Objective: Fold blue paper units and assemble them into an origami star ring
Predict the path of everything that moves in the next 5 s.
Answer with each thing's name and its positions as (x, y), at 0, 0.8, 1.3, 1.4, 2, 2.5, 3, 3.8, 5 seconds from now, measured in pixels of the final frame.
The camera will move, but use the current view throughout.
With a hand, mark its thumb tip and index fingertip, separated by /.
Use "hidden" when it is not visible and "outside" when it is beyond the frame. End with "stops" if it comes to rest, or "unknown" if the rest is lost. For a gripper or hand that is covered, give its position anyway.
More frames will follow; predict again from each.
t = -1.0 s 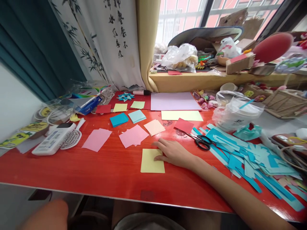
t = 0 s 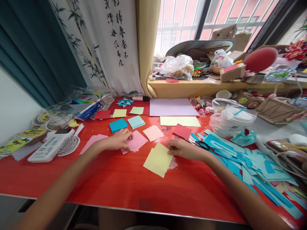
yellow paper squares: (158, 160) (150, 160) (149, 158) stops
pink paper square: (136, 141) (135, 139) (140, 138) (149, 140) (157, 139) (150, 145) (150, 146) (151, 148) (154, 137)
left hand: (133, 150)/(132, 141) (129, 138)/(130, 136) (142, 130)/(141, 131) (149, 134)/(150, 135) (152, 149)/(158, 142) (152, 151)/(155, 149) (153, 148)/(155, 147) (153, 147)/(156, 145) (151, 144)/(150, 139)
right hand: (169, 152)/(173, 153) (154, 171)/(149, 141) (158, 150)/(154, 135) (159, 146)/(154, 138) (165, 137)/(157, 136) (159, 145)/(155, 146) (156, 148)/(152, 146) (157, 148)/(156, 154) (162, 142)/(161, 142)

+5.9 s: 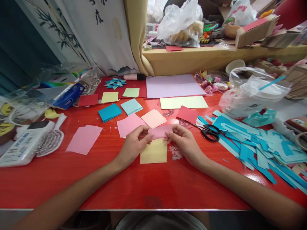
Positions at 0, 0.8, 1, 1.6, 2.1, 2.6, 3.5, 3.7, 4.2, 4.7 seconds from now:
pink paper square: (160, 132) (161, 135) (161, 139) (158, 155) (158, 155) (161, 158) (150, 143) (152, 139) (162, 130) (162, 130)
left hand: (153, 134)/(153, 134) (156, 139)/(155, 134) (158, 143)/(158, 135) (158, 140)/(153, 145) (157, 140)/(153, 144) (159, 142)/(156, 146) (145, 127)/(145, 132) (136, 119)/(136, 124) (137, 130)/(134, 119) (134, 132)/(134, 124)
right hand: (166, 132)/(166, 132) (169, 130)/(167, 132) (166, 132)/(168, 136) (160, 141)/(162, 147) (161, 140)/(164, 147) (160, 144)/(162, 152) (159, 144)/(162, 155) (161, 139)/(165, 149) (178, 121)/(177, 134) (178, 122)/(176, 135)

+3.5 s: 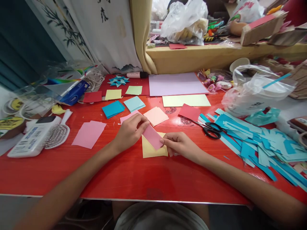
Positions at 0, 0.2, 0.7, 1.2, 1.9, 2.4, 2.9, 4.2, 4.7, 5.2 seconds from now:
pink paper square: (153, 137) (155, 133) (165, 120) stops
pink paper square: (130, 117) (130, 117) (130, 117) (139, 122) (138, 121) (139, 120) (139, 120) (160, 133) (155, 134) (155, 133)
left hand: (148, 122)/(147, 127) (139, 115)/(139, 120) (139, 126)/(137, 115) (136, 128)/(136, 120) (131, 125)/(136, 121) (137, 124)/(138, 119) (135, 124)/(140, 120) (161, 142)/(157, 142) (161, 139)/(159, 134) (158, 144)/(163, 129)
right hand: (161, 139)/(164, 150) (163, 135)/(167, 144) (181, 117)/(179, 130) (180, 118)/(178, 131) (175, 121)/(174, 134) (173, 122)/(173, 135) (173, 123)/(173, 136) (167, 131)/(159, 131) (162, 137)/(158, 134) (166, 131)/(161, 127)

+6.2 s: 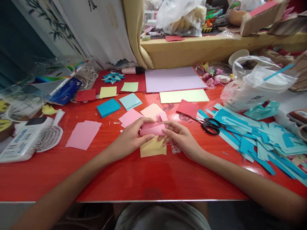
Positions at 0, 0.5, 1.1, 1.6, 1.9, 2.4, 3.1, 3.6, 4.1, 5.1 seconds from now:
pink paper square: (153, 129) (153, 130) (154, 130) (154, 130) (154, 130) (154, 129) (154, 130) (154, 131) (154, 131) (152, 151)
left hand: (154, 135)/(155, 123) (154, 132)/(153, 123) (154, 132)/(152, 126) (154, 133)/(152, 125) (154, 132)/(152, 125) (152, 128)/(152, 125) (153, 130)/(152, 126) (152, 130)/(152, 127) (152, 131)/(152, 129) (158, 137)/(155, 142)
right hand: (162, 130)/(160, 125) (161, 132)/(159, 125) (162, 132)/(161, 132) (160, 134)/(157, 131) (161, 131)/(159, 132) (160, 132)/(161, 133) (162, 131)/(161, 134) (162, 132)/(161, 135) (161, 132)/(160, 135) (158, 140)/(161, 146)

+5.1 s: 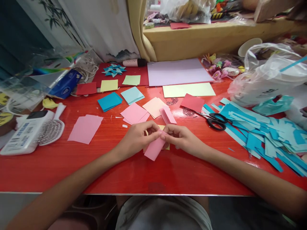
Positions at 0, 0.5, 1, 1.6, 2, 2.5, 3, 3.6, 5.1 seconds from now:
pink paper square: (155, 146) (166, 143) (161, 144) (169, 112) (180, 111) stops
pink paper square: (134, 114) (134, 114) (134, 114) (134, 114) (141, 116) (149, 114) (163, 129) (159, 126) (162, 128)
left hand: (162, 132)/(159, 136) (160, 132)/(157, 136) (157, 128)/(155, 134) (134, 106)/(135, 110) (143, 117)/(140, 109) (143, 124)/(149, 120) (159, 133)/(158, 133) (159, 129)/(158, 119) (158, 128)/(157, 125)
right hand: (162, 135)/(165, 141) (165, 130)/(171, 136) (160, 140)/(168, 144) (180, 115)/(183, 127) (199, 102)/(195, 128) (168, 132)/(162, 145) (167, 127)/(157, 127) (164, 129)/(160, 130) (166, 126)/(159, 128)

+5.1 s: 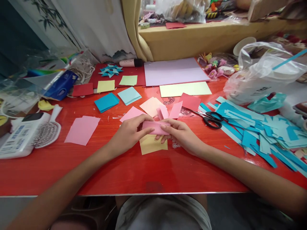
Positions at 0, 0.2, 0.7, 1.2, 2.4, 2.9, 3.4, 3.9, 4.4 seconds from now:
pink paper square: (156, 128) (156, 128) (156, 126) (156, 127) (157, 131) (152, 143) (161, 143) (159, 157) (148, 134)
left hand: (154, 128)/(153, 124) (155, 128)/(153, 126) (152, 125)/(152, 124) (152, 125)/(152, 126) (152, 127)/(151, 132) (156, 131)/(153, 135) (155, 132)/(151, 136) (159, 137)/(155, 140) (144, 118)/(142, 122)
right hand: (162, 125)/(156, 128) (161, 125)/(156, 129) (160, 130)/(156, 123) (160, 130)/(156, 126) (162, 126)/(159, 128) (157, 135)/(159, 141) (160, 129)/(166, 135) (156, 139)/(162, 145) (156, 137)/(158, 144)

